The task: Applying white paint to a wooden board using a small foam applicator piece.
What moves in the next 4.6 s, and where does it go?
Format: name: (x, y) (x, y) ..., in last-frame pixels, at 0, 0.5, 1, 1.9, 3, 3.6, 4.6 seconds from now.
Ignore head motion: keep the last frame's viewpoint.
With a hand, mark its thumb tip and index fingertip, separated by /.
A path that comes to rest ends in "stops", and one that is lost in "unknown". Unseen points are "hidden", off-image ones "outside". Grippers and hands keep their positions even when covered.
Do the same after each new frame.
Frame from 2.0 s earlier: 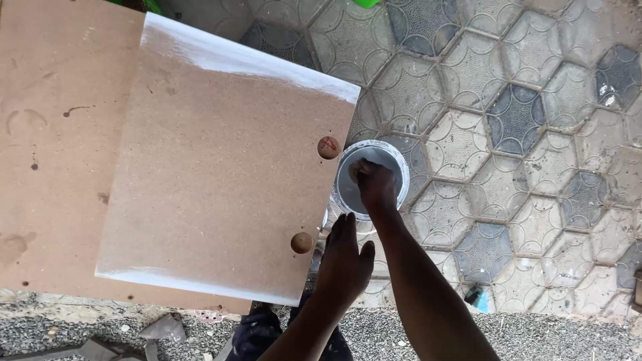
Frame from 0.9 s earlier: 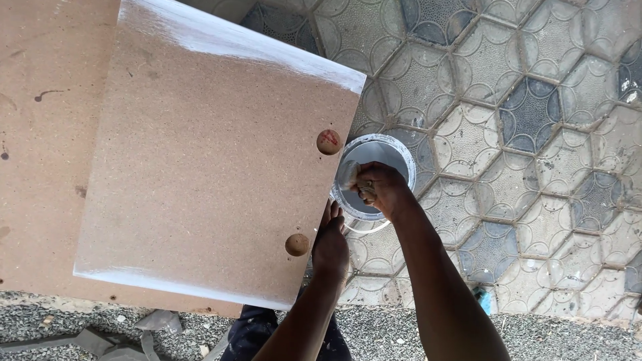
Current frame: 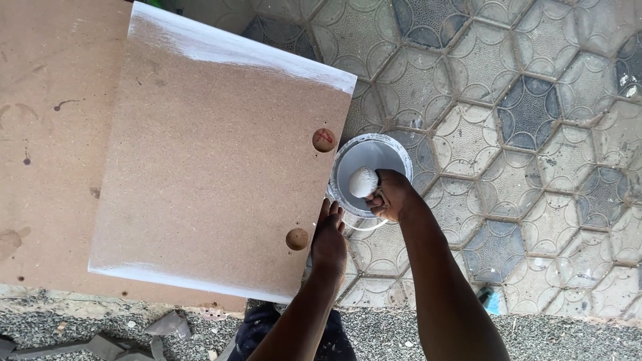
small foam applicator: (363, 183) (364, 184) (315, 282) (292, 328) (314, 258) (318, 213) (305, 328)
left hand: (337, 216)/(325, 200) (347, 242)/(358, 219) (266, 140)/(219, 102) (276, 143)/(231, 103) (287, 149)/(235, 103) (287, 147)/(234, 99) (286, 145)/(236, 107)
right hand: (368, 179)/(372, 188) (379, 173)/(376, 186) (326, 282)/(324, 277) (301, 326)/(296, 328) (324, 261)/(324, 261) (331, 212)/(334, 222) (311, 327)/(305, 327)

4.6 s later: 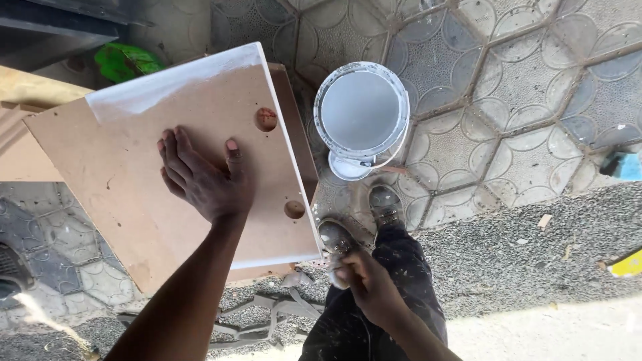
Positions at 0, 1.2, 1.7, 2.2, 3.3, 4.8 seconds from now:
small foam applicator: (338, 272) (306, 125) (332, 246) (265, 10) outside (337, 243)
right hand: (341, 270)/(340, 270) (295, 112)/(293, 119) (325, 238)/(328, 251) outside/(272, 4) outside (338, 236)/(325, 240)

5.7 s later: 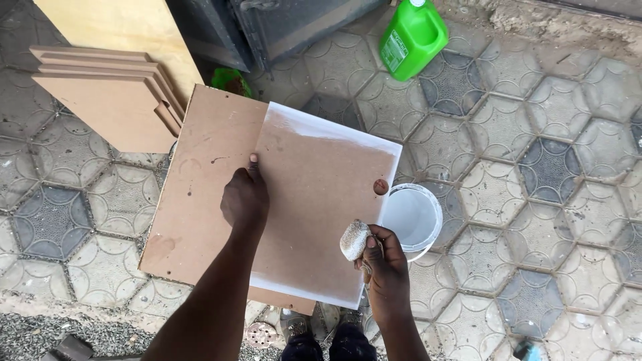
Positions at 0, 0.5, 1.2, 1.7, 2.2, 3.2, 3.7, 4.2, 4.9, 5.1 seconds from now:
small foam applicator: (354, 241) (472, 260) (437, 269) (410, 233) (403, 207) (395, 219) (398, 205) (394, 215) stops
wooden board with two round holes: (319, 204) (315, 214) (307, 211) (293, 217) (287, 187) stops
left hand: (250, 155)/(258, 188) (350, 123)/(316, 144) (393, 260)/(370, 220) (376, 258)/(358, 249) (400, 264)/(391, 262) (393, 251)/(379, 232) (389, 249)/(377, 235) (390, 244)/(379, 229) stops
right hand: (371, 240)/(363, 230) (492, 271)/(492, 259) (451, 271)/(439, 267) (416, 223)/(415, 227) (405, 209)/(403, 204) (406, 212)/(399, 214) (402, 206)/(404, 200) (401, 213)/(395, 213) (403, 219)/(402, 216) (407, 214)/(401, 209)

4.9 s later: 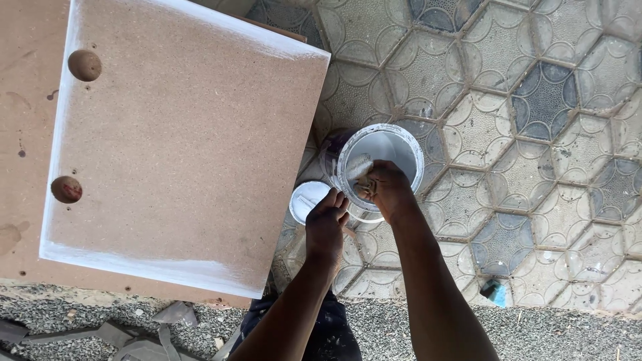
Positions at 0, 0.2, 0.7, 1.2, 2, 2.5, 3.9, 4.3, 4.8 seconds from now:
small foam applicator: (358, 168) (361, 171) (334, 229) (274, 257) (260, 327) (254, 342) (300, 227) (262, 339) (332, 136)
left hand: (343, 210)/(334, 188) (342, 209)/(333, 188) (278, 195)/(285, 175) (240, 144)/(206, 100) (245, 141)/(209, 97) (247, 141)/(210, 96) (256, 141)/(220, 98) stops
right hand: (366, 175)/(364, 171) (371, 168)/(364, 161) (360, 219)/(335, 217) (287, 261)/(282, 260) (271, 331)/(264, 331) (265, 334)/(255, 330) (316, 228)/(304, 226) (275, 334)/(262, 328) (338, 145)/(346, 132)

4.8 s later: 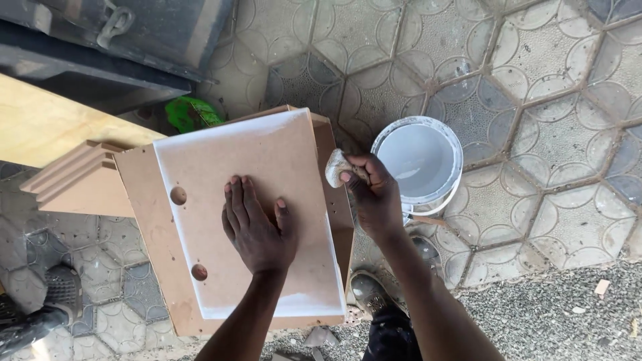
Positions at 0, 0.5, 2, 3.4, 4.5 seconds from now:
small foam applicator: (337, 167) (321, 143) (327, 185) (315, 115) (341, 226)
right hand: (345, 173)/(348, 159) (333, 138)/(328, 133) (334, 177)/(322, 170) (323, 107)/(322, 103) (330, 202)/(322, 212)

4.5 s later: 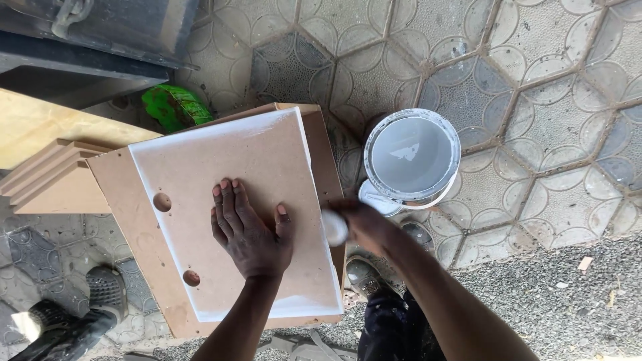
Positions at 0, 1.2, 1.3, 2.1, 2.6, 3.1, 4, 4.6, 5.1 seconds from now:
small foam applicator: (334, 228) (314, 268) (299, 230) (336, 254) (308, 292) (268, 119) (393, 145) (396, 151) (399, 169)
left hand: (282, 206)/(236, 182) (258, 209)/(224, 186) (257, 208)/(223, 184) (249, 217)/(220, 192) (236, 224)/(222, 198) (239, 225)/(228, 198) (403, 252)/(388, 229) (400, 235)/(384, 213) (404, 220)/(387, 195)
right hand: (321, 203)/(313, 213) (346, 281)/(309, 278) (321, 235)/(297, 233) (346, 267)/(338, 270) (320, 287)/(301, 273) (271, 114)/(260, 105) (393, 153)/(389, 142) (396, 149)/(395, 151) (405, 157)/(400, 160)

